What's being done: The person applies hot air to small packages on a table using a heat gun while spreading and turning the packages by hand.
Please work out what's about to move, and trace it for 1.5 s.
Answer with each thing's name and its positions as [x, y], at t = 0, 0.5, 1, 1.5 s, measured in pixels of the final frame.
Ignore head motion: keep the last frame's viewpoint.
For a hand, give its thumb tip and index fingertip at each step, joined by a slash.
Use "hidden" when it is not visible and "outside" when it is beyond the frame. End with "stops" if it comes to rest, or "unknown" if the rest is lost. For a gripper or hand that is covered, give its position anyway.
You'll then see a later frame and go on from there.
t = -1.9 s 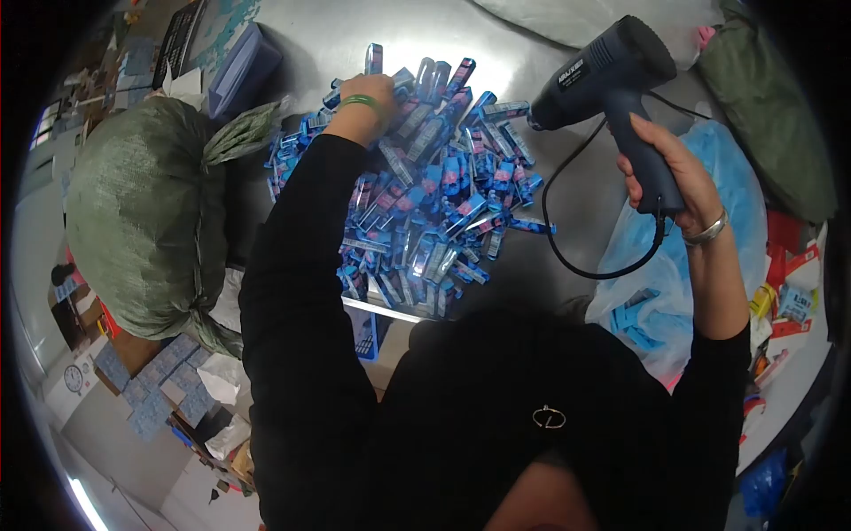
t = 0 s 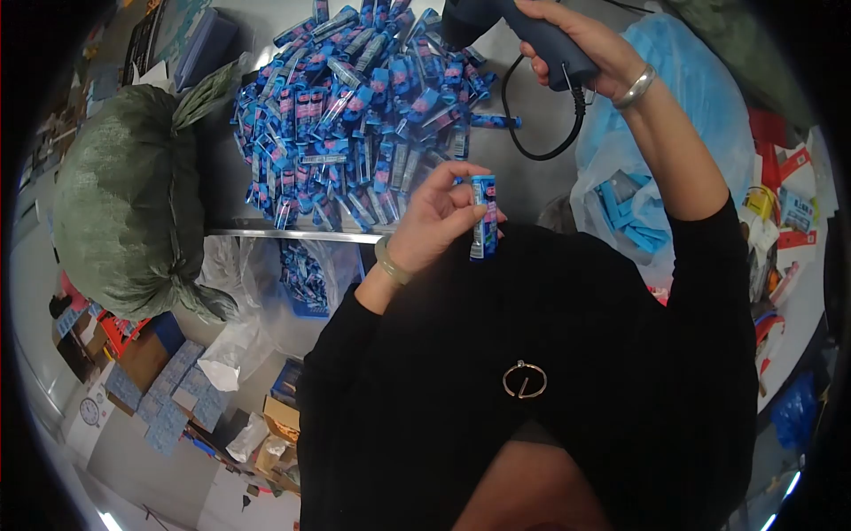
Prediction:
dark blue heat gun: hidden hidden [501, 25] [570, 54]
small blue and pink package: [484, 215] [485, 236] [483, 242] [490, 240]
left hand: [484, 209]/[485, 172] [492, 224]/[488, 195] [493, 224]/[499, 199] [500, 220]/[499, 203]

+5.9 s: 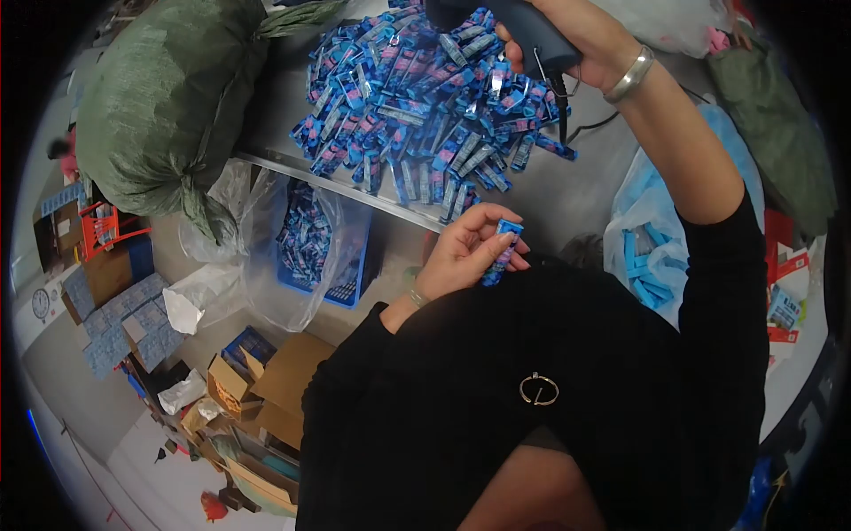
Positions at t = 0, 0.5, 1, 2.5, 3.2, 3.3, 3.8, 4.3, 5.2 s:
dark blue heat gun: hidden hidden hidden [606, 104] [576, 86] [631, 95] [693, 167] [655, 184] [524, 149]
small blue and pink package: [501, 252] [493, 253] [483, 253] [500, 269] [498, 224] [518, 216] [558, 184] [542, 194] [542, 194]
left hand: [509, 239]/[516, 221] [499, 232]/[504, 222] [478, 220]/[486, 220] [507, 255]/[520, 238] [511, 207]/[511, 196] [533, 204]/[528, 193] [558, 189]/[561, 173] [419, 213]/[410, 205] [382, 254]/[380, 255]

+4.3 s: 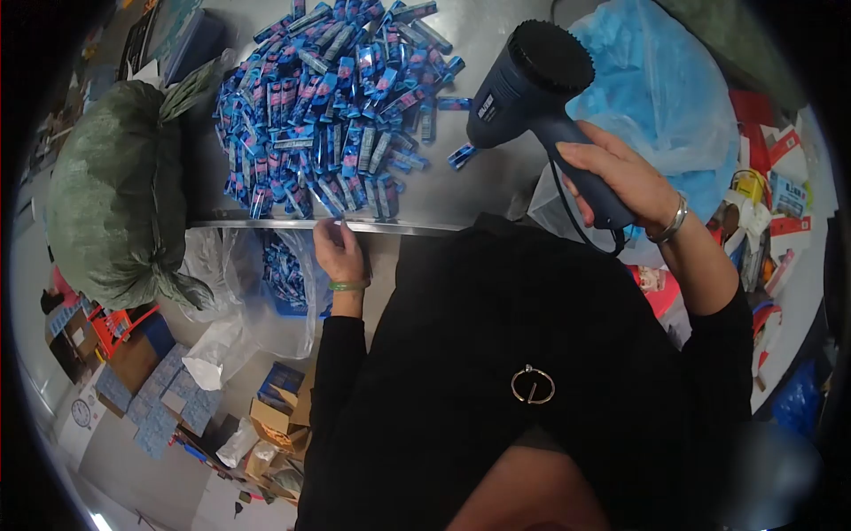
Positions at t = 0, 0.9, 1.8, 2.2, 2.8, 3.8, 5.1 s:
dark blue heat gun: [543, 104] [365, 140] [225, 207] [181, 208] [142, 204] [115, 159] [129, 75]
left hand: [344, 224]/[333, 220] [343, 267]/[342, 268] [347, 288]/[349, 289] [337, 282]/[339, 282] [332, 273]/[334, 273] [322, 274]/[324, 275] [269, 242]/[269, 243]
right hand: [567, 138]/[565, 148] [388, 190]/[408, 171] [231, 234]/[257, 208] [183, 226]/[207, 205] [143, 222]/[164, 201] [106, 168]/[132, 152] [118, 84]/[144, 71]

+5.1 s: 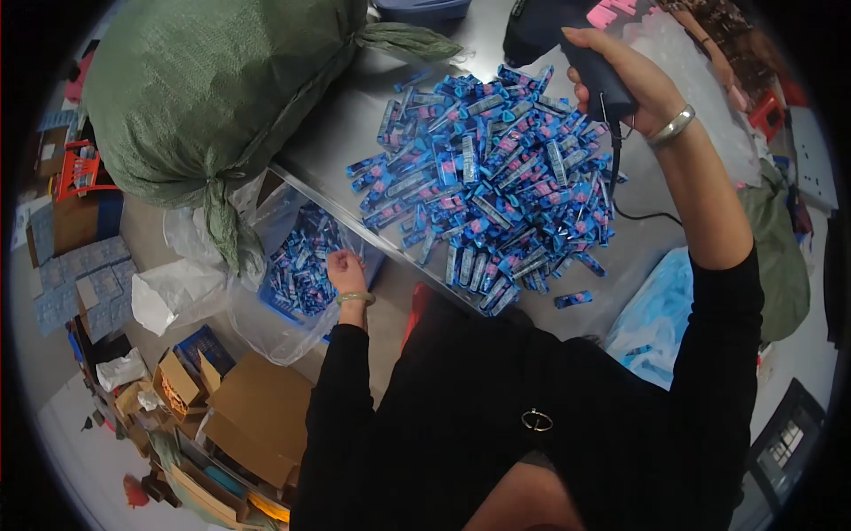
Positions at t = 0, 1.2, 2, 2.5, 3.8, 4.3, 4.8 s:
dark blue heat gun: [565, 33] [603, 27] [526, 26] [473, 46] [483, 94] [505, 140] [528, 208]
left hand: [349, 250]/[348, 251] [330, 212]/[328, 212] [379, 12]/[392, 20] [359, 10]/[380, 12] [320, 161]/[331, 158] [319, 225]/[326, 216] [324, 238]/[331, 227]
right hand: [557, 22]/[566, 51] [602, 16]/[608, 39] [524, 18]/[533, 59] [464, 45]/[480, 62] [462, 86]/[490, 110] [515, 170]/[518, 161] [545, 249]/[543, 213]

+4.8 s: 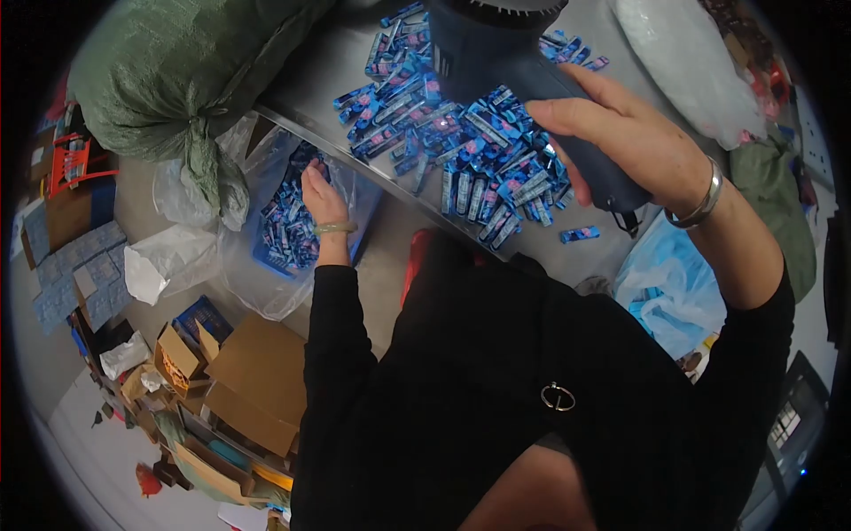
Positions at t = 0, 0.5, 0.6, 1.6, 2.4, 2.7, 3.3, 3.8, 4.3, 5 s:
dark blue heat gun: [521, 73] [553, 122] [532, 118] [664, 194] [647, 176] [644, 221] [626, 206] [520, 191] [579, 248] [430, 140]
left hand: [310, 169]/[318, 160] [331, 190]/[336, 179] [332, 195]/[337, 182] [351, 216]/[355, 204] unknown
right hand: [545, 104]/[540, 89] [560, 168]/[554, 159] [531, 154]/[529, 138] [657, 267]/[643, 230] [638, 228]/[626, 207] [642, 283]/[632, 253] [622, 273]/[609, 233] [532, 259]/[530, 205] [602, 302]/[595, 269] [445, 191]/[448, 161]

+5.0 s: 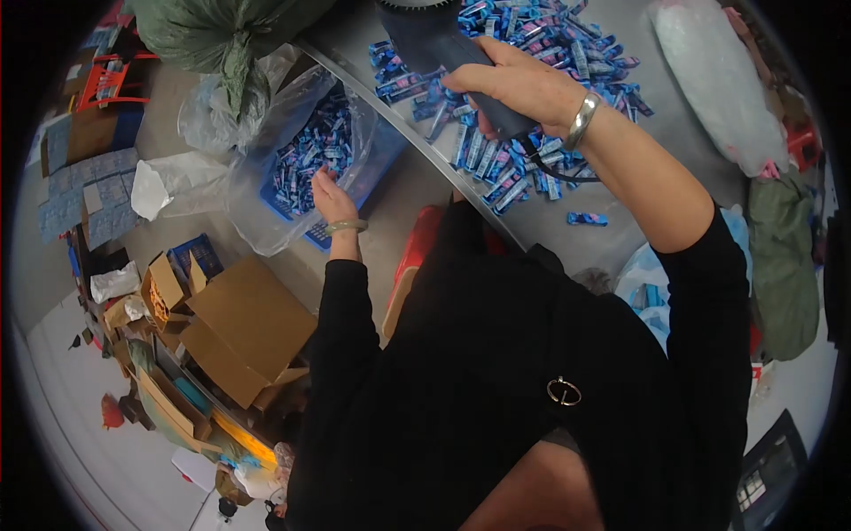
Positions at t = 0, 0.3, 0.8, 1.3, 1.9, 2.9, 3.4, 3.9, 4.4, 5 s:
dark blue heat gun: [445, 46] [409, 8] outside outside outside [721, 94] [722, 84] [723, 47] [698, 36] [683, 7]
pile of small blue packages: [508, 93] [508, 93] [508, 93] [508, 93] [508, 93] [546, 74] [557, 73] [557, 68] [574, 57] [567, 24]
left hand: [319, 172]/[326, 165] [305, 146]/[315, 142] [309, 111]/[318, 109] [312, 96]/[321, 95] [348, 50]/[351, 48] [590, 80]/[591, 34] [609, 113]/[618, 77] [600, 111]/[621, 82] [581, 27]/[593, 11] outside
right hand: [449, 85]/[460, 77] [406, 42]/[423, 34] [396, 8]/[413, 4] [386, 16]/[398, 22] outside [720, 121]/[713, 132] [714, 96]/[711, 108] [717, 46]/[714, 60] [699, 54]/[696, 66] [676, 9]/[676, 22]

